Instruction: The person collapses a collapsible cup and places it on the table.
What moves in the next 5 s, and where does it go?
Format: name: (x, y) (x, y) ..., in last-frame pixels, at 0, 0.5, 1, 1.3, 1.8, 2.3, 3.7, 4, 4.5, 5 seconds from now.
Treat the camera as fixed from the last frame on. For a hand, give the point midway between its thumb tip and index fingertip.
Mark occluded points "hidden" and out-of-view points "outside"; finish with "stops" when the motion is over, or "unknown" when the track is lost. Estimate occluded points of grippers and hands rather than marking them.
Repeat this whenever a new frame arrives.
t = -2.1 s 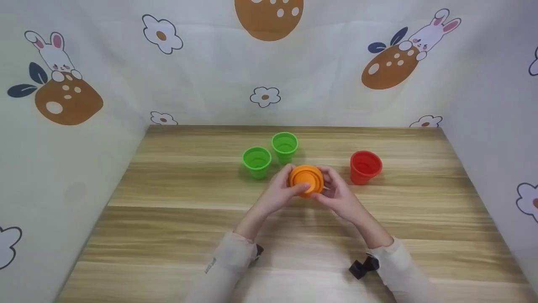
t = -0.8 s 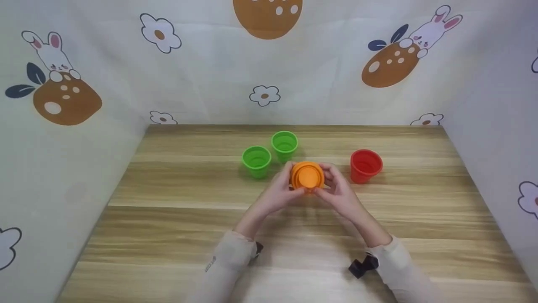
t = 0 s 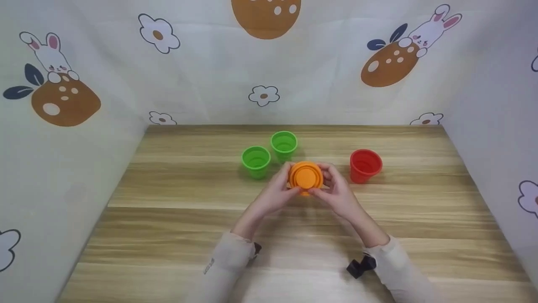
right hand: (308, 181) (309, 180) (310, 179) (311, 177) (313, 178) (315, 176) (318, 176) (317, 177) (316, 175) (314, 174)

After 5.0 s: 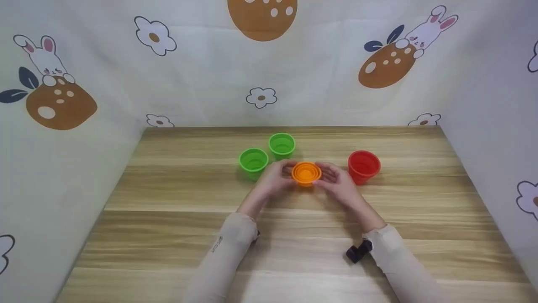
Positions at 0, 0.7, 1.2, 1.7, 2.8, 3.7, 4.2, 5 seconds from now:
orange collapsible cup: (306, 173) (302, 178) (300, 181) (298, 182) (292, 194) stops
left hand: (294, 175) (294, 180) (294, 182) (293, 182) (296, 168) (329, 152) (336, 157) (348, 167)
right hand: (312, 176) (308, 180) (307, 180) (308, 180) (317, 159) (368, 150) (372, 158) (367, 169)

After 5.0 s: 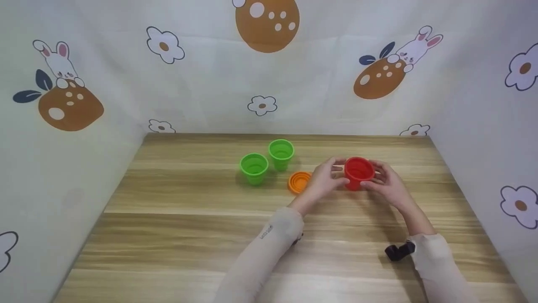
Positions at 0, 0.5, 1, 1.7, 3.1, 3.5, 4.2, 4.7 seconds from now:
red collapsible cup: (358, 173) (354, 173) (344, 179) (329, 187) (319, 190) (317, 187) stops
left hand: (345, 173) (341, 169) (333, 170) (322, 179) (312, 182) (310, 179) (307, 178) (303, 182)
right hand: (362, 174) (359, 169) (350, 172) (332, 175) (323, 182) stops

